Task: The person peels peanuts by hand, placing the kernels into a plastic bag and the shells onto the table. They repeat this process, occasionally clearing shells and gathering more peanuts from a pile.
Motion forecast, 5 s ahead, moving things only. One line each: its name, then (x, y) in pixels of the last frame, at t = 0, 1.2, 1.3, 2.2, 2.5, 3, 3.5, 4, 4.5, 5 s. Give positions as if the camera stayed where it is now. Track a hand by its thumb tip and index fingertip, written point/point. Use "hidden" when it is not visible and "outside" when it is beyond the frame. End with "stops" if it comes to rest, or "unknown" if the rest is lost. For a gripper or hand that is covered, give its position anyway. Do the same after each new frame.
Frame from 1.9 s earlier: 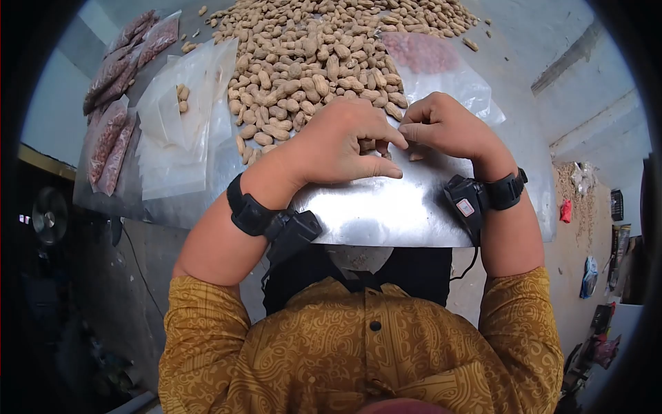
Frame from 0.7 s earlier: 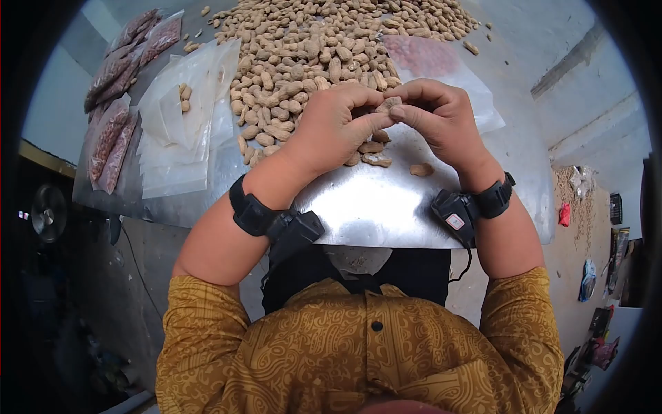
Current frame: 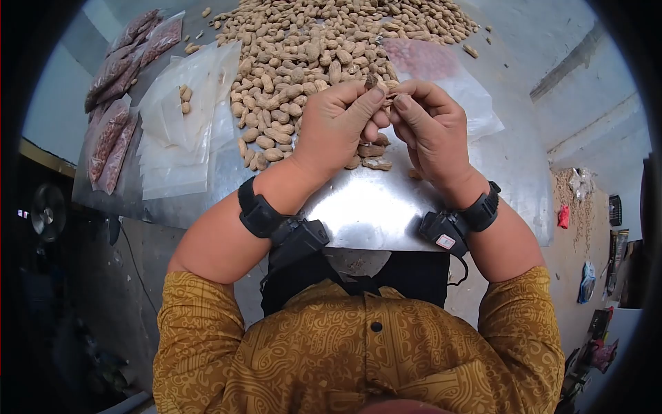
tan peanut pod: (381, 91) (385, 123) (384, 141) hidden hidden hidden hidden hidden hidden hidden
tan peanut pod: hidden hidden (392, 114) (387, 102) (392, 105) (393, 99) (394, 98) (398, 106) (391, 175) (395, 198)
left hand: (381, 91)/(387, 110) (380, 136)/(379, 135) (378, 157)/(376, 151) (382, 113)/(380, 99) (388, 122)/(382, 110) (389, 106)/(390, 107) (384, 108)/(385, 90) (389, 118)/(395, 102) (379, 175)/(387, 160) (385, 138)/(400, 112)
right hand: (402, 100)/(392, 92) (401, 113)/(399, 112) (400, 115)/(403, 113) (393, 104)/(388, 102) (394, 105)/(390, 102) (407, 96)/(398, 93) (408, 94)/(390, 88) (411, 93)/(393, 88) (390, 149)/(383, 139) (393, 121)/(381, 120)

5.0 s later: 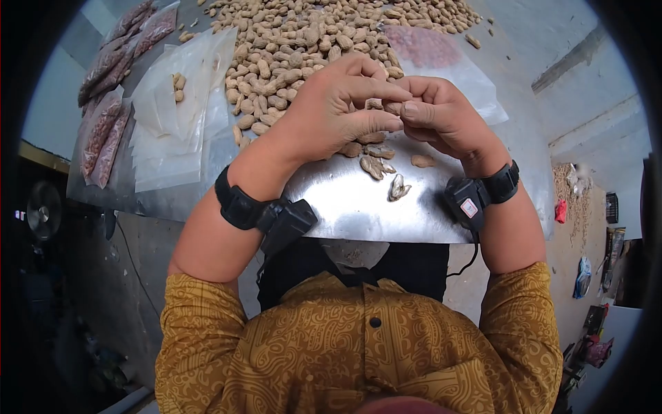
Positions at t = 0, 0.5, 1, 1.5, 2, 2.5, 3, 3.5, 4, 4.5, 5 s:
tan peanut pod: (393, 106) (389, 97) (395, 90) (412, 102) (395, 92) (398, 125) hidden hidden hidden hidden hidden
tan peanut pod: hidden hidden hidden hidden hidden hidden hidden (395, 106) (391, 82) (396, 84) (404, 72)
left hand: (389, 124)/(405, 97) (386, 109)/(389, 102) (389, 86)/(394, 102) (372, 71)/(387, 78) (393, 100)/(404, 81) (398, 140)/(409, 115) (365, 143)/(369, 128) (380, 110)/(385, 103) (385, 98)/(387, 90) (390, 103)/(384, 97) (394, 89)/(393, 86)
right hand: (398, 107)/(384, 105) (397, 110)/(380, 87) (386, 105)/(385, 72) (408, 116)/(397, 97) (414, 83)/(394, 127) (415, 73)/(408, 85) (425, 66)/(409, 80) (420, 73)/(406, 73) (396, 85)/(391, 82) (399, 85)/(394, 84) (411, 76)/(403, 72)

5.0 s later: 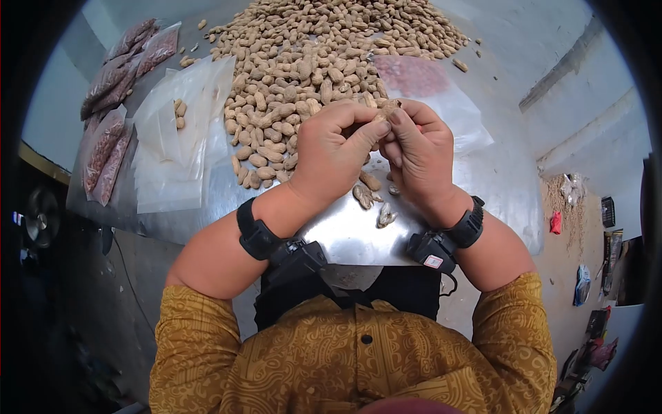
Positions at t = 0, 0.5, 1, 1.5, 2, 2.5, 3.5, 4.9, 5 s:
tan peanut pod: (388, 109) (386, 106) (385, 105) (387, 108) (396, 115) (372, 126) hidden hidden hidden
left hand: (379, 126)/(379, 122) (381, 119)/(378, 118) (371, 106)/(378, 117) (368, 124)/(376, 105) (360, 125)/(395, 116) (366, 124)/(372, 114) (353, 155)/(367, 146) (352, 124)/(359, 109) (354, 120)/(361, 105)
right hand: (394, 112)/(387, 108) (394, 107)/(385, 111) (392, 108)/(382, 106) (403, 110)/(383, 108) (404, 114)/(385, 118) (383, 131)/(379, 125) (467, 132)/(457, 129) (390, 129)/(391, 124) (391, 130)/(387, 122)

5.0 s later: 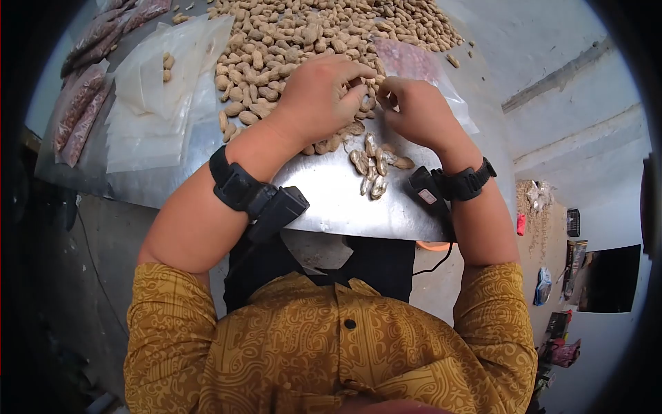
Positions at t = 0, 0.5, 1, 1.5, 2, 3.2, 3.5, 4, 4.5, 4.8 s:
tan peanut pod: hidden (377, 75) (378, 94) (383, 91) (380, 81) (388, 95) (382, 87) (384, 89) hidden hidden
left hand: (362, 86)/(370, 73) (381, 84)/(380, 72) (378, 96)/(380, 94) (385, 89)/(391, 94) (379, 78)/(383, 82) (384, 100)/(403, 83) (376, 95)/(380, 76) (380, 94)/(381, 86) (387, 105)/(401, 97) (384, 111)/(405, 105)
right hand: (390, 104)/(387, 97) (387, 92)/(382, 70) (379, 106)/(374, 79) (387, 101)/(378, 79) (390, 90)/(383, 70) (403, 86)/(382, 88) (397, 89)/(387, 88) (393, 90)/(386, 90) (402, 91)/(392, 88) (398, 91)/(386, 84)

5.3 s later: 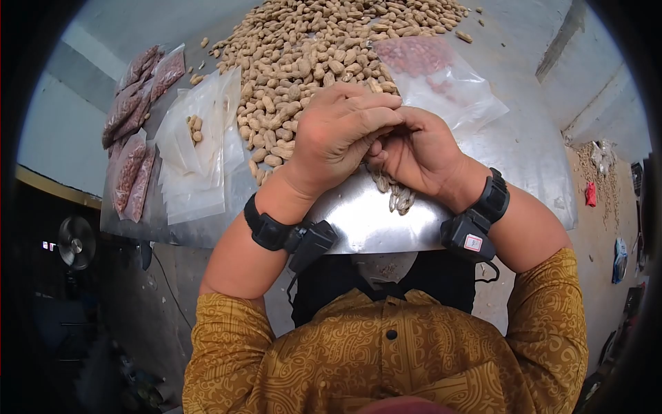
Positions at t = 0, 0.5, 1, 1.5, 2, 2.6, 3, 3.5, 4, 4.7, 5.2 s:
left hand: (382, 127)/(395, 116) (382, 116)/(391, 106) (374, 112)/(379, 89) (362, 99)/(365, 94) (381, 114)/(381, 106) (380, 120)/(393, 109) (365, 112)/(373, 103) (362, 141)/(378, 131) (376, 120)/(373, 96) (367, 112)/(374, 97) (367, 105)/(377, 101)
right hand: (388, 111)/(374, 116) (389, 105)/(374, 112) (395, 96)/(379, 99) (386, 101)/(374, 91) (398, 100)/(391, 99) (397, 98)/(382, 97) (397, 107)/(375, 94) (393, 94)/(374, 81) (378, 104)/(368, 94) (377, 112)/(367, 84) (372, 117)/(363, 95)

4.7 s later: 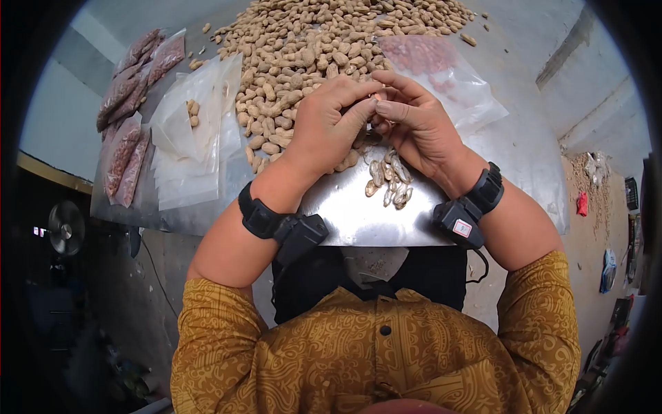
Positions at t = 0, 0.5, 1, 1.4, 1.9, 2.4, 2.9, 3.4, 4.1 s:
tan peanut pod: (378, 98) (375, 101) (380, 100) (399, 79) (381, 95) (378, 102) (382, 101) (391, 95) (376, 97)
left hand: (372, 104)/(379, 90) (372, 98)/(381, 94) (370, 98)/(381, 92) (384, 126)/(387, 113) (376, 106)/(379, 97) (373, 113)/(374, 109) (373, 114)/(375, 113) (386, 134)/(377, 137) (369, 100)/(374, 101)
right hand: (382, 104)/(374, 77) (376, 109)/(369, 88) (387, 98)/(378, 89) (411, 71)/(406, 83) (393, 90)/(387, 90) (385, 98)/(381, 100) (392, 92)/(389, 99) (402, 86)/(394, 87) (383, 101)/(377, 95)

